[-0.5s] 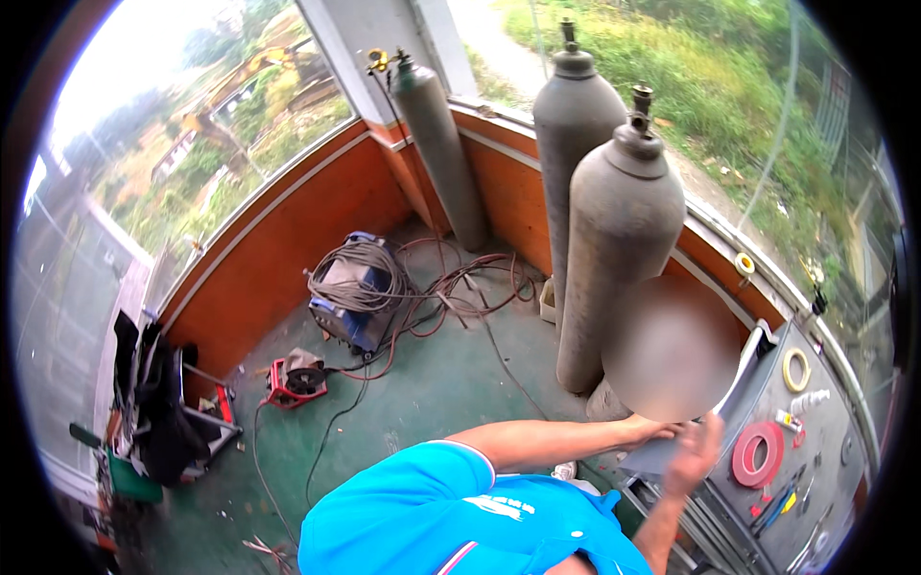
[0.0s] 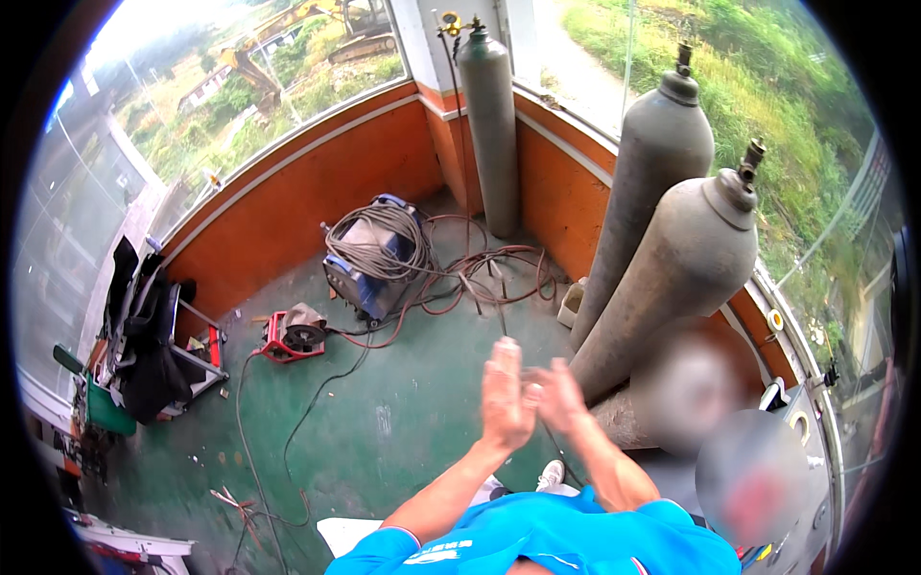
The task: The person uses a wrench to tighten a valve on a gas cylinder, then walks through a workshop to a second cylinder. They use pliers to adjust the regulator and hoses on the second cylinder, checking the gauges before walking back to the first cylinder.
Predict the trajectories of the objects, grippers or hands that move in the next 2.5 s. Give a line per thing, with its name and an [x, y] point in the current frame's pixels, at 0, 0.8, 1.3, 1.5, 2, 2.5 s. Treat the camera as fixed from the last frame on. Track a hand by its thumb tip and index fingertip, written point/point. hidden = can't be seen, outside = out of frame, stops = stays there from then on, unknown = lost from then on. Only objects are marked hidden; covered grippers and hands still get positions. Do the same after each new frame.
black smartphone: hidden hidden hidden hidden [358, 311] [374, 293]
left hand: [527, 388]/[508, 350] [435, 488]/[434, 490] [433, 386]/[439, 386] [441, 368]/[445, 368] [336, 306]/[342, 305] [354, 277]/[388, 289]
right hand: [563, 366]/[536, 374] [576, 440]/[577, 447] [515, 334]/[517, 339] [531, 322]/[532, 327] [447, 284]/[441, 294] [398, 256]/[391, 270]

